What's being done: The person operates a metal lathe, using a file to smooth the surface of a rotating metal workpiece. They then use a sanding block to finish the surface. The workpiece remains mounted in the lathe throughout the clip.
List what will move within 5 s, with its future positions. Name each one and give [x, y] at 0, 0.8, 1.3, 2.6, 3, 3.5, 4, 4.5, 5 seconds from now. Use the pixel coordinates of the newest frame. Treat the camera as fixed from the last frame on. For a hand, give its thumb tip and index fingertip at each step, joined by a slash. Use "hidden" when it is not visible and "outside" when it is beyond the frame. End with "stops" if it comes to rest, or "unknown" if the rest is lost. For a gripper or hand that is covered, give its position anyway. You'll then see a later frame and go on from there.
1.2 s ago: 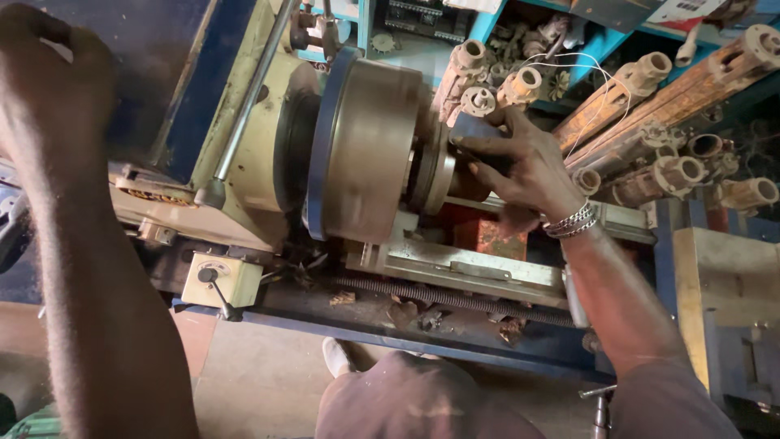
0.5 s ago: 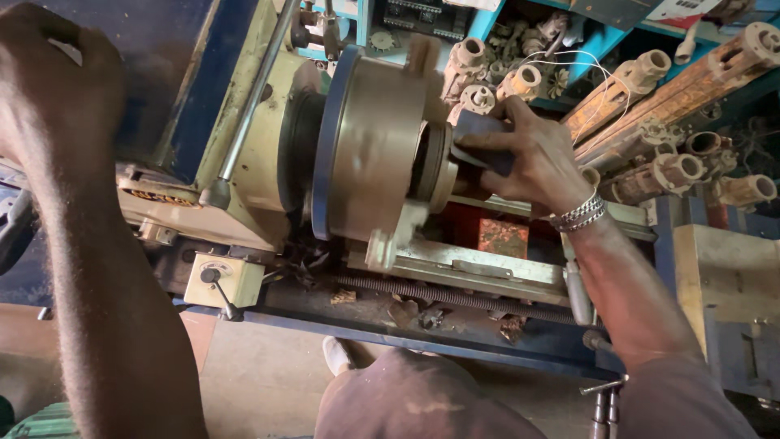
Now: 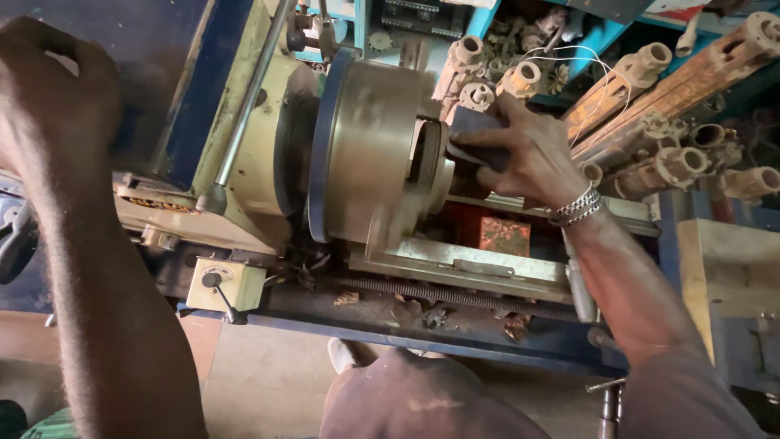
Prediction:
dark blue-grey sanding block: [479, 138] [477, 136] [477, 134] [477, 136] [469, 154] [499, 146] [475, 126] [473, 126] [470, 132]
left hand: [74, 77]/[71, 67] [70, 78]/[63, 67] [70, 77]/[65, 64] [66, 76]/[60, 61] [69, 79]/[67, 65] [69, 67]/[71, 55] [72, 64]/[75, 48] [76, 64]/[76, 48] [79, 65]/[80, 52]
right hand: [486, 172]/[458, 137] [484, 172]/[460, 136] [484, 170]/[459, 137] [478, 167]/[457, 131] [475, 187]/[452, 159] [500, 182]/[478, 137] [479, 158]/[462, 125] [471, 155]/[457, 124] [469, 161]/[456, 131]

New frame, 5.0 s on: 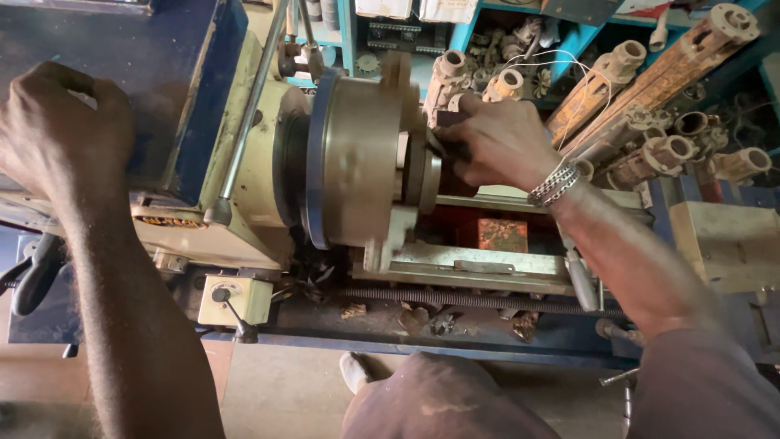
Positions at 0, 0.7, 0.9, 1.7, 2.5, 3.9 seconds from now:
dark blue-grey sanding block: [455, 134] [452, 137] [451, 137] [446, 141] [446, 141] [451, 185]
left hand: [91, 103]/[91, 92] [100, 110]/[99, 98] [100, 109]/[95, 96] [98, 115]/[97, 103] [92, 106]/[93, 101] [106, 94]/[102, 88]
right hand: [456, 161]/[442, 135] [462, 167]/[443, 135] [460, 168]/[441, 135] [454, 168]/[437, 137] [454, 168]/[441, 143] [461, 208]/[445, 174]

